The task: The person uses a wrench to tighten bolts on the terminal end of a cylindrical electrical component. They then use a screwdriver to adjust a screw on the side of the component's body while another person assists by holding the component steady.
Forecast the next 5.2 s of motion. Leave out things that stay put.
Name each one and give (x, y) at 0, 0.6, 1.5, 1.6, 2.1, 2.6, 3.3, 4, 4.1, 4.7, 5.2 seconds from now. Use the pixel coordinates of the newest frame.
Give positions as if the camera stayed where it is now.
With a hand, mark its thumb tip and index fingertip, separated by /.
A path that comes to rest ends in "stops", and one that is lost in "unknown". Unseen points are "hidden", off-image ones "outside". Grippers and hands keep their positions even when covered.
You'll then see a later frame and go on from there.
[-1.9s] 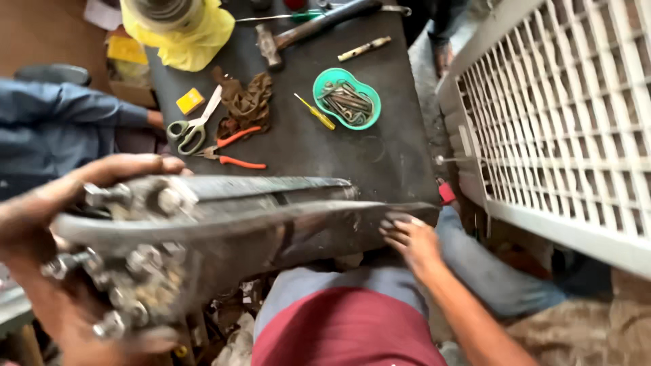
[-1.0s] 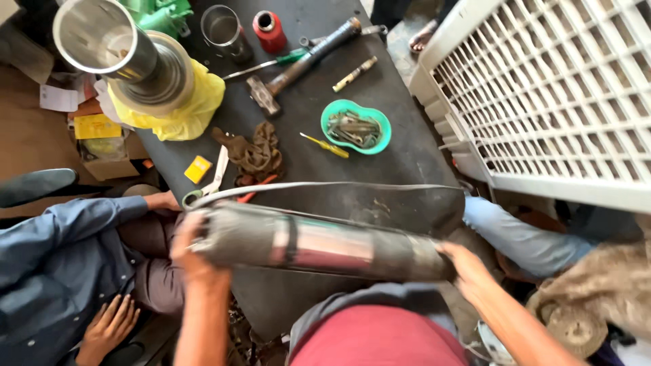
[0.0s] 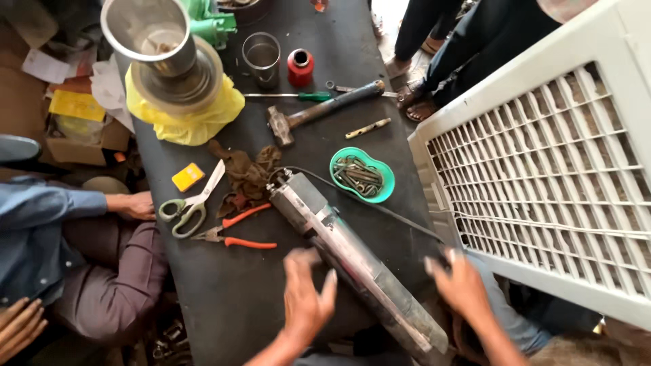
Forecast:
cylindrical metal pump motor with cable: (354, 261) (354, 261) (354, 261) (354, 261) (354, 261) (350, 260) (358, 260) (350, 261) (350, 264) (352, 276) (341, 276)
L-shaped Allen wrench: hidden hidden (447, 353) (446, 357) (433, 361) outside (438, 350) outside outside outside outside
left hand: (334, 277)/(317, 253) (398, 354)/(392, 347) (403, 332)/(396, 324) (401, 331)/(393, 321) outside (430, 365)/(442, 359) outside/(443, 359) outside outside outside outside
right hand: (431, 263)/(447, 251) (380, 195)/(375, 196) (456, 345)/(455, 330) (448, 349)/(449, 337) outside/(431, 358) outside (440, 359)/(441, 349) outside outside outside outside

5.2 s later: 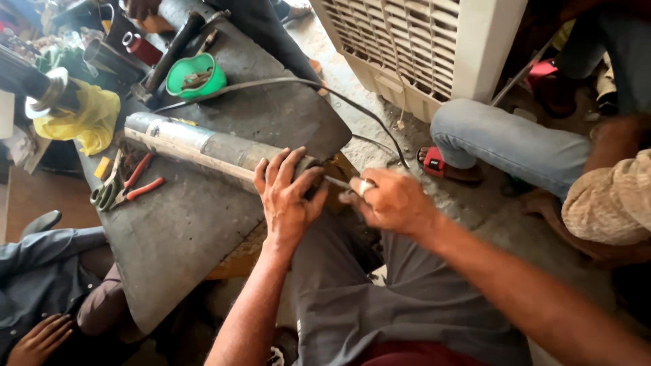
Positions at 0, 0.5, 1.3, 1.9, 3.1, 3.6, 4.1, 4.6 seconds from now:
right hand: (345, 198)/(353, 185) (343, 177)/(357, 180) (354, 186)/(358, 166) (349, 194)/(356, 180) (350, 196)/(361, 187) (361, 192)/(367, 164) (349, 211)/(357, 178) (360, 197)/(353, 179)

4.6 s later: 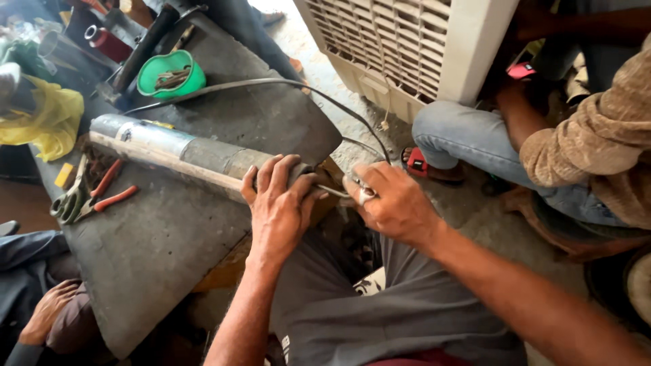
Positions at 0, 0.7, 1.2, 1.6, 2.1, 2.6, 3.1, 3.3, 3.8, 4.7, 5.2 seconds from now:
L-shaped Allen wrench: (339, 193) (341, 213) (336, 215) (336, 223) (339, 221) (339, 220) (340, 219) (340, 221) (343, 214) stops
left hand: (322, 194)/(316, 176) (335, 283)/(326, 265) (315, 233)/(322, 223) (324, 221)/(331, 207) (318, 218)/(326, 211) (322, 216)/(329, 209) (326, 213)/(331, 207) stops
right hand: (357, 200)/(350, 181) (363, 224)/(359, 217) (358, 221)/(357, 214) (348, 238)/(353, 234) (353, 250)/(357, 221) (358, 236)/(370, 217) (357, 227)/(366, 226) (357, 227)/(362, 226) (357, 233)/(365, 212) stops

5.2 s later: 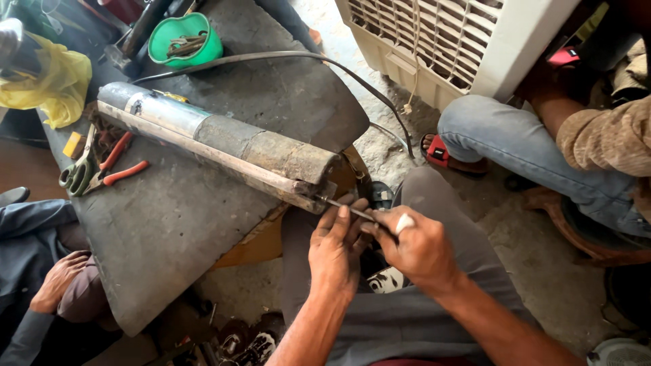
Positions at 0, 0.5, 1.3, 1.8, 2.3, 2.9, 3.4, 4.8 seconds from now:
L-shaped Allen wrench: (359, 213) (358, 215) (362, 203) (362, 197) (362, 199) (360, 192) (362, 194) (365, 190)
left hand: (341, 210)/(347, 197) (345, 210)/(350, 206) (347, 196)/(355, 186) (346, 191)/(356, 180) (345, 193)/(355, 181) (348, 187)/(354, 180) (349, 188)/(359, 181) (355, 187)/(367, 185)
right hand: (374, 228)/(379, 216) (373, 220)/(381, 225) (381, 215)/(386, 206) (381, 215)/(382, 200) (372, 213)/(380, 198) (376, 205)/(385, 189) (370, 208)/(378, 201) (374, 209)/(381, 199)

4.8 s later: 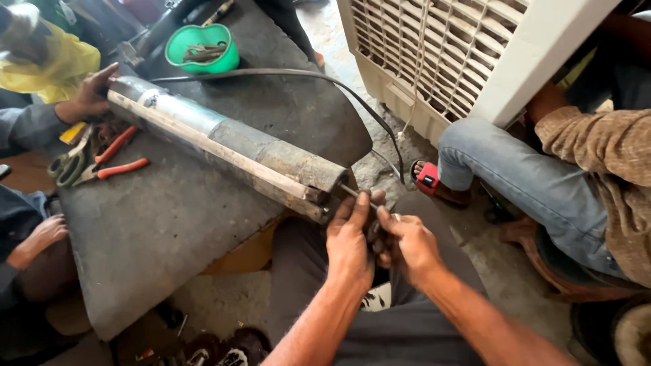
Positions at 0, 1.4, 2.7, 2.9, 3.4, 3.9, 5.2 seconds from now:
L-shaped Allen wrench: (366, 201) (365, 202) (350, 229) (349, 229) (354, 226) (362, 224) (342, 182)
left hand: (360, 196)/(370, 196) (360, 195)/(364, 201) (328, 221)/(336, 217) (328, 220)/(337, 216) (340, 224)/(350, 228) (340, 231)/(333, 222) (290, 218)/(332, 172)
right hand: (374, 220)/(380, 212) (379, 218)/(390, 193) (368, 242)/(362, 228) (366, 242)/(363, 228) (372, 227)/(370, 247) (362, 244)/(362, 244) (314, 203)/(323, 200)

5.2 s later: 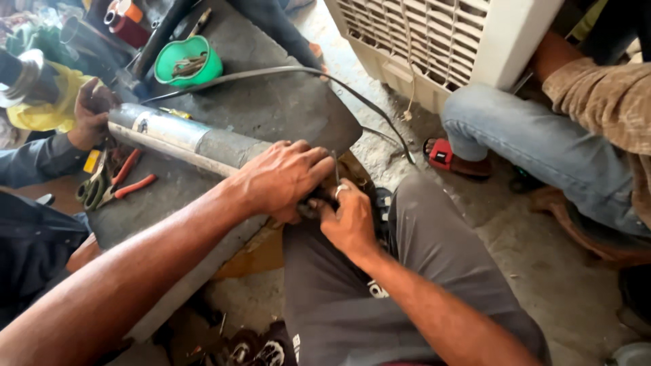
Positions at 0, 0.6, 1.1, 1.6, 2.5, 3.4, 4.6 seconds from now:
L-shaped Allen wrench: (337, 175) (313, 83) (240, 122) (242, 113) stops
green-handled screwdriver: hidden hidden hidden (150, 52) (286, 39) (348, 244) (348, 214)
left hand: (292, 216)/(326, 166) (236, 190)/(199, 161) (127, 182)/(102, 176) (139, 60)/(131, 56) unknown
right hand: (314, 198)/(323, 194) (337, 106)/(325, 92) (278, 124)/(264, 115) (299, 117)/(295, 107) (306, 74)/(298, 58) (362, 269)/(357, 247) (357, 233)/(354, 208)

